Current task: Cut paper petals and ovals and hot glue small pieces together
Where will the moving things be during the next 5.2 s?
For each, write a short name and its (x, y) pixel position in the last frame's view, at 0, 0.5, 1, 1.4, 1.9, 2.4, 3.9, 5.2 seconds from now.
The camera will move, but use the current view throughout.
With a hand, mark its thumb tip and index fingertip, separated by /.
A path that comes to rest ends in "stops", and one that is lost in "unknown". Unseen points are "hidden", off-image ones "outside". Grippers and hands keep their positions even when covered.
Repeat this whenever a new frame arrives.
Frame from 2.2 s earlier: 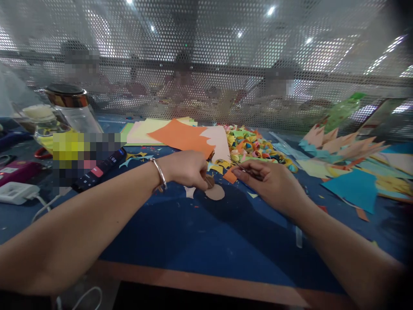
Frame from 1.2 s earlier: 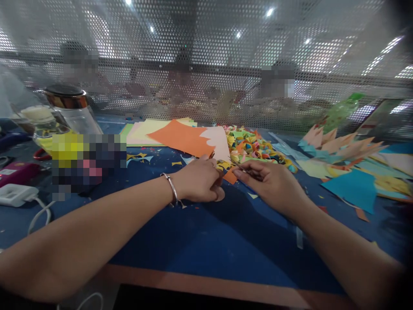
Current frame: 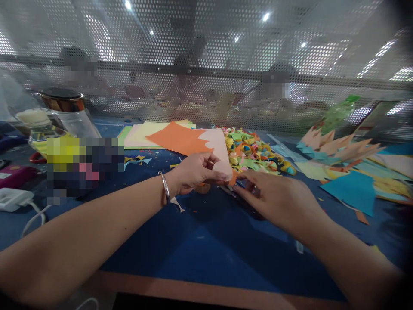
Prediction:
peach paper cutout: (223, 171) (227, 173) (233, 175) (232, 174) (234, 175) (231, 174) (223, 170) (225, 170)
dark-handled scissors: (239, 197) (239, 197) (239, 197) (239, 197) (239, 197) (239, 197) (239, 193) (246, 172)
left hand: (227, 179)/(222, 167) (233, 180)/(229, 171) (245, 178)/(236, 179) (240, 175)/(235, 180) (235, 173)/(229, 179) (236, 168)/(229, 175) (231, 167)/(223, 172) (237, 169)/(223, 171)
right hand: (237, 186)/(239, 183) (236, 185)/(229, 187) (238, 179)/(239, 184) (234, 178)/(238, 185) (235, 175)/(239, 183) (232, 177)/(236, 185) (236, 197)/(240, 199) (234, 171)/(237, 172)

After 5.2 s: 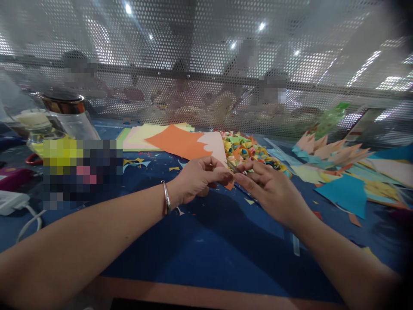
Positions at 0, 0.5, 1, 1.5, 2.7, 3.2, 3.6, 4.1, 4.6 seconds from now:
peach paper cutout: (224, 173) (224, 171) (223, 172) (223, 172) (219, 199) (219, 199) (219, 199) (220, 203) (223, 174)
dark-handled scissors: (245, 176) (246, 178) (245, 179) (246, 180) (246, 180) (238, 192) (237, 192) (238, 193) (245, 208)
small orange paper cutout: hidden hidden hidden hidden (198, 180) (195, 169) hidden hidden hidden
left hand: (235, 172)/(222, 174) (236, 174)/(223, 171) (236, 174)/(223, 173) (238, 175)/(223, 174) (204, 177)/(201, 176) (196, 176)/(199, 172) (217, 195)/(217, 197) (225, 209)/(216, 201) (227, 175)/(220, 170)
right hand: (233, 174)/(236, 176) (233, 180)/(236, 183) (233, 181)/(236, 184) (233, 180)/(235, 183) (229, 180)/(242, 188) (230, 194)/(241, 196) (233, 196)/(238, 193) (232, 196)/(239, 198) (237, 184)/(235, 180)

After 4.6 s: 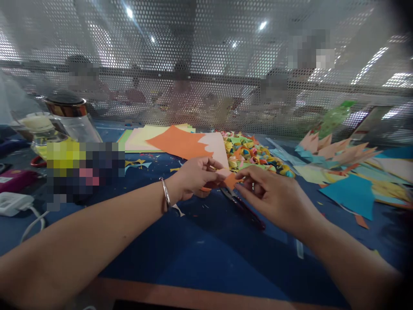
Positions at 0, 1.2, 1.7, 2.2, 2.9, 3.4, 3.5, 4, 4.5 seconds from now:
peach paper cutout: (223, 175) (236, 175) (236, 176) (234, 177) (235, 177) (235, 177) (235, 178) (236, 179) (221, 212)
left hand: (227, 176)/(221, 171) (244, 176)/(238, 174) (238, 177)/(236, 177) (237, 178)/(235, 182) (250, 183)/(235, 187) (239, 169)/(236, 182) (241, 171)/(235, 183) (240, 171)/(232, 190) (204, 193)/(204, 188)
right hand: (238, 185)/(236, 181) (237, 177)/(241, 183) (236, 177)/(240, 183) (234, 178)/(238, 181) (233, 180)/(240, 186) (237, 173)/(244, 186) (238, 173)/(243, 186) (239, 174)/(242, 187) (222, 206)/(230, 216)

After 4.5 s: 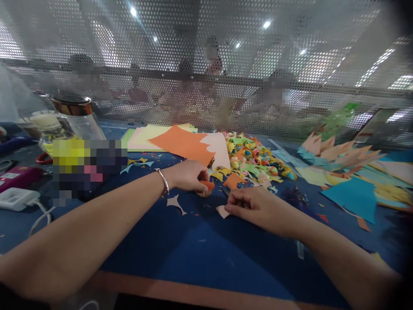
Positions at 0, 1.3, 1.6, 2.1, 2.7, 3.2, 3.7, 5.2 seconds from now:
small orange paper cutout: (208, 185) (230, 177) (230, 177) (233, 181) (232, 179) (234, 179) (237, 178) (238, 178)
left hand: (206, 193)/(206, 187) (241, 187)/(235, 187) (240, 192)/(242, 180) (242, 188)/(236, 180) (239, 186)/(232, 179) (236, 181)/(231, 186) (237, 181)/(234, 184) (238, 181)/(230, 181)
right hand: (223, 205)/(232, 215) (237, 184)/(238, 188) (238, 186)/(239, 191) (237, 182)/(240, 188) (236, 183)/(238, 184) (237, 182)/(239, 186) (237, 183)/(239, 188) (240, 187)/(243, 191)

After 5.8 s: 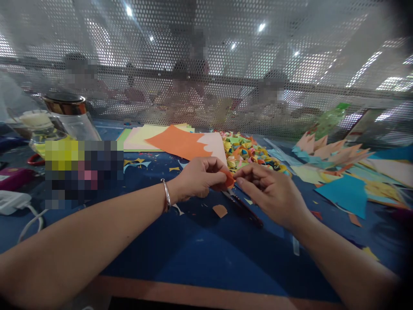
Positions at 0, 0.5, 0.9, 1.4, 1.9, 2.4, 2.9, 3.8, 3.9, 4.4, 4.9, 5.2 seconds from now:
dark-handled scissors: (244, 208) (238, 196) (245, 198) (243, 201) (240, 183) (243, 176) (243, 176) (243, 178) (244, 177) (239, 190) (238, 200) (238, 200)
small orange paper cutout: (228, 177) (214, 164) (217, 167) (231, 181) (230, 178) (227, 178) (227, 179) (227, 180) (227, 178) (219, 170) (226, 175) (230, 178)
left hand: (227, 180)/(227, 178) (217, 163)/(214, 164) (221, 167)/(218, 168) (233, 181)/(229, 181) (233, 176)/(229, 178) (231, 170)/(227, 173) (230, 173)/(228, 178) (231, 174)/(228, 178) (230, 173)/(226, 176) (223, 168)/(216, 168) (227, 174)/(224, 174) (233, 183)/(227, 179)
right hand: (237, 180)/(236, 182) (233, 200)/(238, 203) (235, 188)/(240, 195) (230, 188)/(233, 189) (229, 183)/(229, 171) (233, 177)/(230, 173) (232, 178)/(229, 175) (233, 179)/(230, 178) (233, 177)/(231, 175) (227, 190)/(229, 190) (231, 183)/(232, 178) (232, 183)/(233, 185)

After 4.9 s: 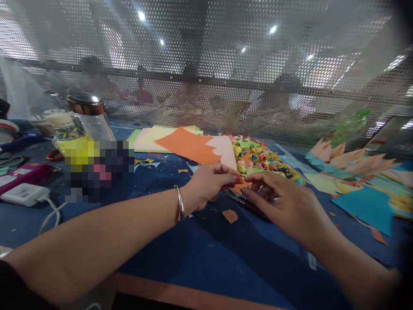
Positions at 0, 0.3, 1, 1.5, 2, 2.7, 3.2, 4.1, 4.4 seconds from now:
small orange paper cutout: (238, 179) (242, 182) (242, 183) (244, 181) (243, 181) (242, 180) (243, 183) (244, 188) (241, 189)
left hand: (240, 179)/(236, 178) (246, 188)/(240, 184) (242, 182)/(238, 179) (244, 188)/(242, 180) (245, 189)/(243, 182) (240, 188)/(243, 188) (250, 196)/(245, 192) (262, 199)/(246, 198) (249, 208)/(237, 204)
right hand: (244, 188)/(244, 182) (245, 188)/(245, 190) (246, 188)/(242, 189) (246, 183)/(249, 186) (246, 182)/(250, 188) (242, 188)/(246, 190) (243, 186)/(251, 196) (244, 185)/(251, 197) (252, 174)/(258, 190)

